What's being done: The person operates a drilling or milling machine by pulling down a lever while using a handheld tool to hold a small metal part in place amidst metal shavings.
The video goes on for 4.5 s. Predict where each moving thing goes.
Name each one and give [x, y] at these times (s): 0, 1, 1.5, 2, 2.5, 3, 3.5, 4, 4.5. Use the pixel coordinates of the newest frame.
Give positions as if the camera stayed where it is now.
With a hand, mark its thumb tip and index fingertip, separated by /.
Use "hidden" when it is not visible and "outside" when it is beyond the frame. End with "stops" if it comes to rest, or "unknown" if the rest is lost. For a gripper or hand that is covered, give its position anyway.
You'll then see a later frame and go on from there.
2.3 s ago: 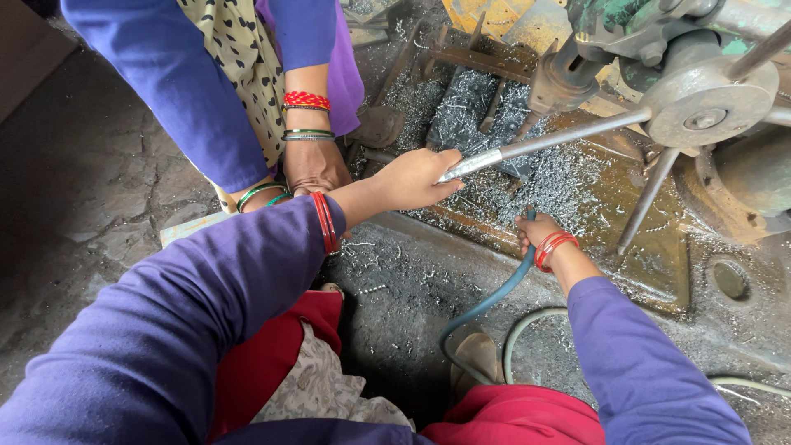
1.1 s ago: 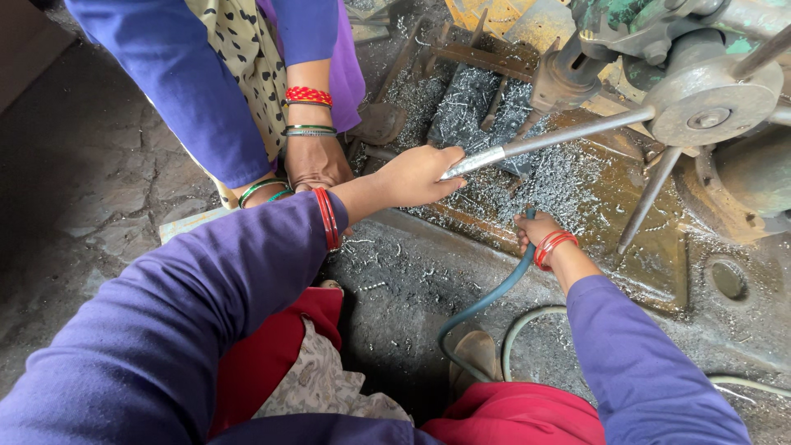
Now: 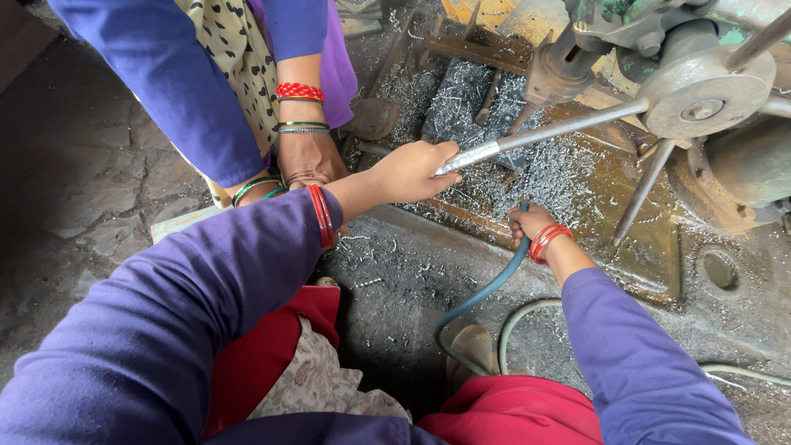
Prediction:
blue coolant hose: [492, 286] [490, 286] [489, 288] [487, 286] [486, 283] [475, 283] stops
right hand: [511, 213]/[510, 214] [508, 213]/[508, 215] [508, 212]/[508, 213] [506, 212]/[506, 212] [504, 209]/[504, 209] [497, 206]/[498, 207] stops

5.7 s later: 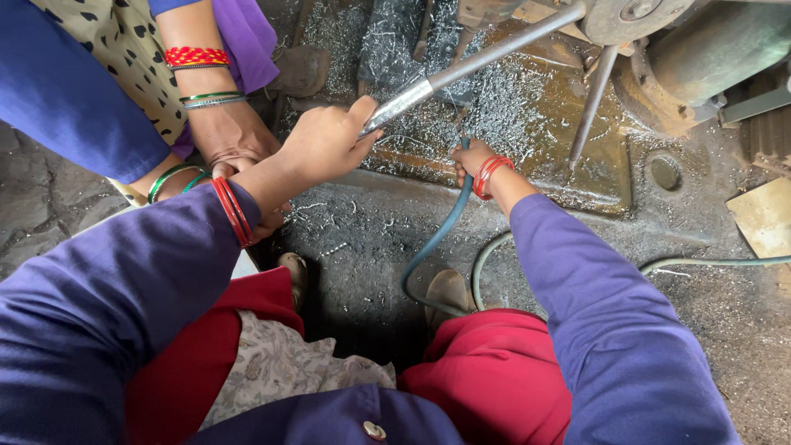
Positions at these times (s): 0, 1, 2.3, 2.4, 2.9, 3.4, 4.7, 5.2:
steel drill press feed lever: [470, 64] [466, 65] [467, 71] [466, 69] [467, 71] [467, 64] [452, 77] [456, 76]
left hand: [377, 134]/[366, 113] [375, 136]/[365, 116] [379, 140]/[370, 120] [379, 139]/[370, 120] [381, 139]/[372, 120] [395, 124]/[394, 93] [417, 108]/[411, 93] [420, 110]/[411, 96]

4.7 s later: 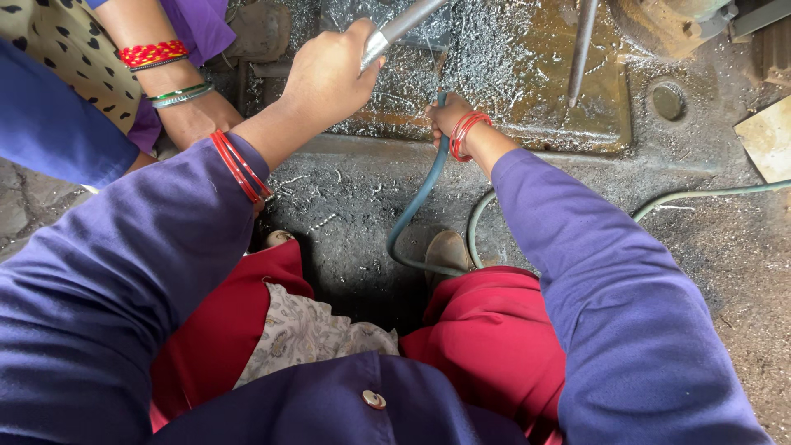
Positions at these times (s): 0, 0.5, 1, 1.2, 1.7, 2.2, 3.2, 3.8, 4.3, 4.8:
steel drill press feed lever: [410, 19] [415, 16] [414, 16] [414, 17] [420, 16] [423, 14] [427, 11] stops

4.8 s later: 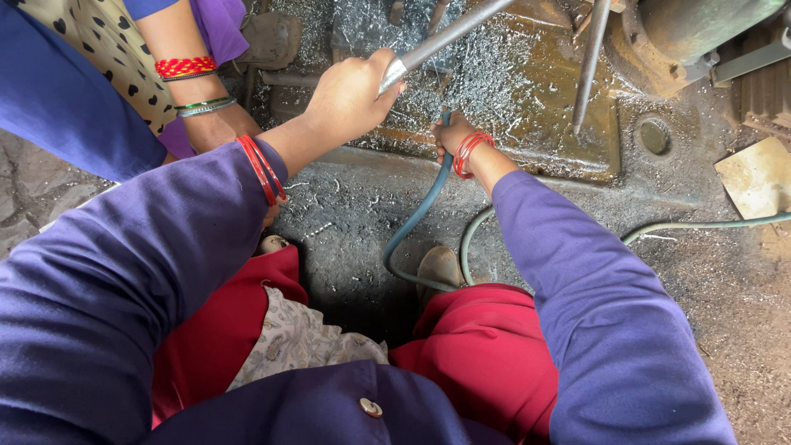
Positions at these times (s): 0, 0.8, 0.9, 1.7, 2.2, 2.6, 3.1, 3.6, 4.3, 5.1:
right hand: [431, 127]/[439, 125] [430, 128]/[438, 127] [430, 128]/[438, 127] [430, 129]/[438, 128] [429, 128]/[436, 128] [428, 128]/[436, 129] [428, 129]/[436, 129] [429, 128]/[436, 129] [430, 123]/[439, 124] [433, 121]/[450, 102]

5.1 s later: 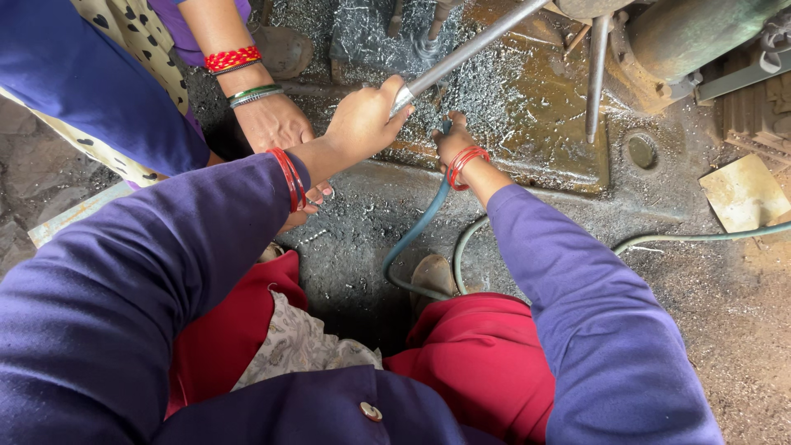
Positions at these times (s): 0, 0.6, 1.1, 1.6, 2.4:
steel drill press feed lever: [466, 51] [468, 53] [476, 64] [472, 68] [488, 79]
blue coolant hose: [419, 226] [419, 227] [420, 230] [420, 235] [426, 259]
left hand: [408, 109]/[397, 95] [413, 111]/[399, 98] [420, 128]/[409, 110] [415, 129]/[407, 113] unknown
right hand: [434, 132]/[451, 114] [432, 134]/[444, 120] [432, 134]/[445, 121] [435, 140]/[449, 121] [419, 184]/[420, 164]

